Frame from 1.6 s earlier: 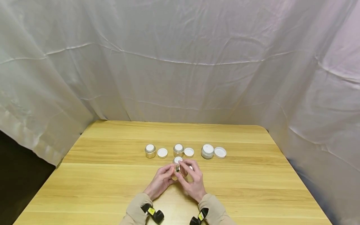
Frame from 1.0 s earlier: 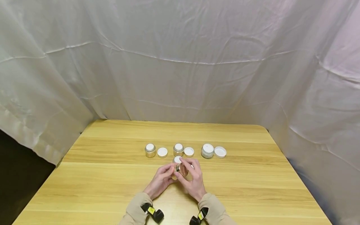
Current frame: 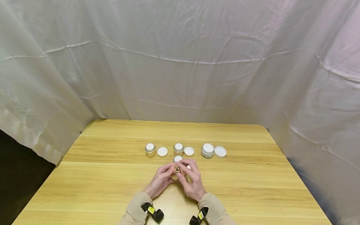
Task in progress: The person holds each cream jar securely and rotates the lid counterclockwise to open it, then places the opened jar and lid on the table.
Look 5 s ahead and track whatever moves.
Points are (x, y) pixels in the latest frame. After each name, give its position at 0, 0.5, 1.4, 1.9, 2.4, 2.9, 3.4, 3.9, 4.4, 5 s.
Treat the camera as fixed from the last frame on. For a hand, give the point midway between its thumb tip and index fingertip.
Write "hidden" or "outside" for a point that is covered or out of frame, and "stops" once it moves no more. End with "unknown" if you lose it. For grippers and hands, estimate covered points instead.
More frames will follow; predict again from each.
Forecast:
small gold cream jar: (174, 171) (175, 171) (175, 170) (168, 167) (163, 164) (160, 162) (152, 157) (150, 158) stops
gold jar lid with white lining: (181, 169) (181, 169) (184, 169) (182, 169) (175, 171) (171, 177) (168, 178) (162, 171) (160, 165) (160, 165)
left hand: (179, 166) (179, 166) (176, 164) (168, 161) (166, 164) (164, 162) (156, 157) (152, 157) stops
right hand: (178, 168) (178, 167) (182, 167) (182, 166) (177, 174) (171, 179) (167, 177) (162, 170) (161, 163) (163, 169)

